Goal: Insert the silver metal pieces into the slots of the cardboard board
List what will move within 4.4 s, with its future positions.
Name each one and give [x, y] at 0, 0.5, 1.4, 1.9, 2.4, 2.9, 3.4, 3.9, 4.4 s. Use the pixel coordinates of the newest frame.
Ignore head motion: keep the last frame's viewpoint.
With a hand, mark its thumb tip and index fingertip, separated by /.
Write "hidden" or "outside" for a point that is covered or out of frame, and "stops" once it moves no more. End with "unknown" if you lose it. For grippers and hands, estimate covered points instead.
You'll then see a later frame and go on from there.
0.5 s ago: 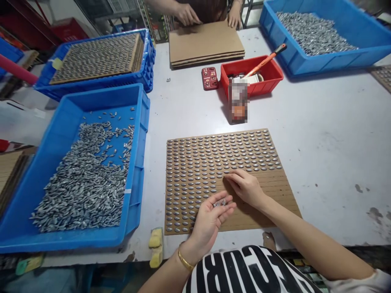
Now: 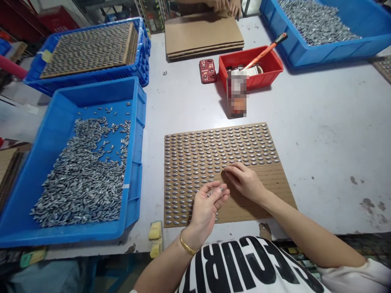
small bunch of silver metal pieces: [214, 192] [216, 192] [220, 193] [223, 193] [226, 193] [230, 193] [231, 186] hidden hidden
left hand: [222, 189]/[219, 185] [227, 184]/[227, 182] [228, 189]/[225, 187] [228, 185]/[225, 184] [236, 184]/[234, 184] [232, 183]/[235, 184] [221, 171]/[236, 172] [205, 173]/[208, 167] [109, 167]/[101, 171]
right hand: [231, 175]/[224, 173] [235, 188]/[228, 185] [240, 173]/[233, 172] [240, 177]/[234, 174] [242, 190]/[236, 185] [245, 173]/[238, 172] [239, 187]/[233, 181] [253, 183]/[246, 178] [251, 168]/[248, 170]

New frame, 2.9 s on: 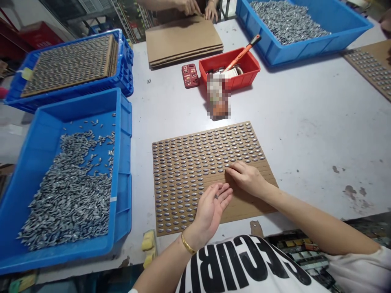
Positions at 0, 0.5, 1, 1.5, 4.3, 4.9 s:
handful of silver metal pieces: hidden hidden hidden hidden [47, 205] [219, 198]
left hand: [218, 186]/[221, 186] [206, 175]/[221, 174] [188, 179]/[192, 173] [97, 182]/[89, 187] [41, 195]/[42, 197] [216, 181]/[221, 186]
right hand: [232, 174]/[226, 173] [225, 189]/[219, 184] [238, 183]/[231, 179] [237, 169]/[235, 170] [219, 186]/[211, 182] [230, 207]/[222, 205]

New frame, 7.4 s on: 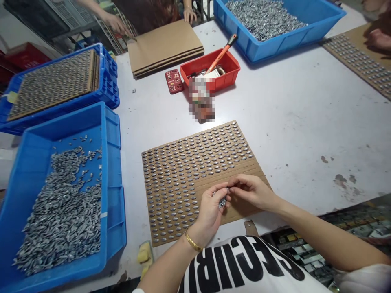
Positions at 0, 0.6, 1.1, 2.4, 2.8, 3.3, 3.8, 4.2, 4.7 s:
handful of silver metal pieces: [222, 200] [223, 199] [221, 198] [227, 197] [225, 198] [231, 199] [230, 194] [230, 203] [223, 203]
left hand: [228, 189]/[229, 185] [229, 185]/[228, 189] [227, 185]/[225, 188] [231, 185]/[230, 183] [229, 183]/[229, 182] [235, 186]/[238, 185] [239, 184]/[235, 184] [230, 189]/[234, 189] [226, 186]/[230, 189]
right hand: [231, 189]/[228, 189] [244, 166]/[238, 168] [243, 169]/[237, 168] [248, 163]/[244, 165] [246, 169]/[241, 165] [237, 187]/[235, 187] [245, 186]/[240, 187] [258, 163]/[251, 163] [258, 164]/[249, 163]

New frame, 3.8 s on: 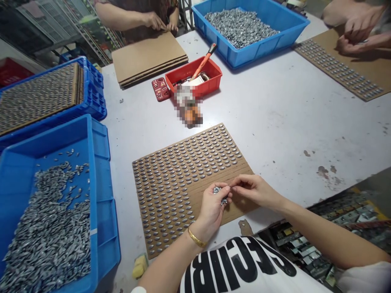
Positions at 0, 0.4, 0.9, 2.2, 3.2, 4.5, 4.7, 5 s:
handful of silver metal pieces: [222, 196] [222, 205] [216, 206] [162, 224] [176, 225] [180, 215] [183, 217] [186, 224]
left hand: [229, 186]/[226, 186] [222, 192]/[226, 191] [216, 189]/[222, 192] [163, 208]/[169, 209] [173, 210]/[182, 206] [185, 201]/[185, 200] [187, 201]/[189, 201] [187, 205]/[192, 206]
right hand: [235, 187]/[231, 189] [247, 163]/[241, 164] [247, 164]/[239, 164] [201, 198]/[196, 198] [198, 191]/[192, 193] [189, 175]/[183, 170] [194, 205]/[186, 205] [200, 208]/[192, 209]

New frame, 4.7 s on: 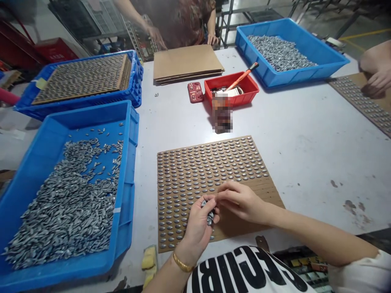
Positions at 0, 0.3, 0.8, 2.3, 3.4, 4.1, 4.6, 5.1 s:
handful of silver metal pieces: [209, 214] [211, 222] [204, 217] [215, 225] [222, 217] [219, 217] [225, 215] [226, 218]
left hand: [216, 199]/[216, 200] [215, 203]/[218, 205] [205, 201]/[208, 200] [218, 209]/[222, 211] [224, 204]/[226, 200] [226, 205]/[225, 202] [228, 201]/[231, 201] [230, 201]/[231, 204]
right hand: [223, 205]/[215, 203] [227, 209]/[218, 209] [226, 193]/[219, 193] [222, 196]/[225, 199] [230, 189]/[227, 190] [232, 203]/[227, 201] [242, 198]/[237, 199] [236, 188]/[233, 188]

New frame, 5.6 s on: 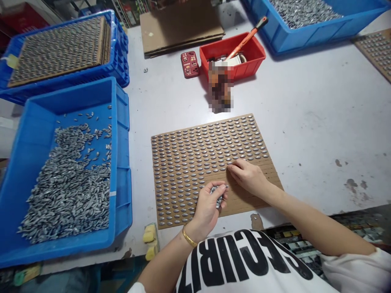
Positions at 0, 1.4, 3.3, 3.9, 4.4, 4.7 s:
handful of silver metal pieces: [218, 198] [224, 199] [209, 195] [224, 196] [224, 192] [226, 193]
left hand: [226, 185]/[225, 184] [228, 186]/[227, 183] [210, 189]/[216, 184] [232, 186]/[231, 184] [235, 186]/[232, 182] [236, 184]/[233, 183]
right hand: [235, 171]/[229, 172] [239, 167]/[236, 168] [250, 175]/[247, 173] [247, 165]/[243, 166] [247, 178]/[240, 175] [242, 189]/[236, 187]

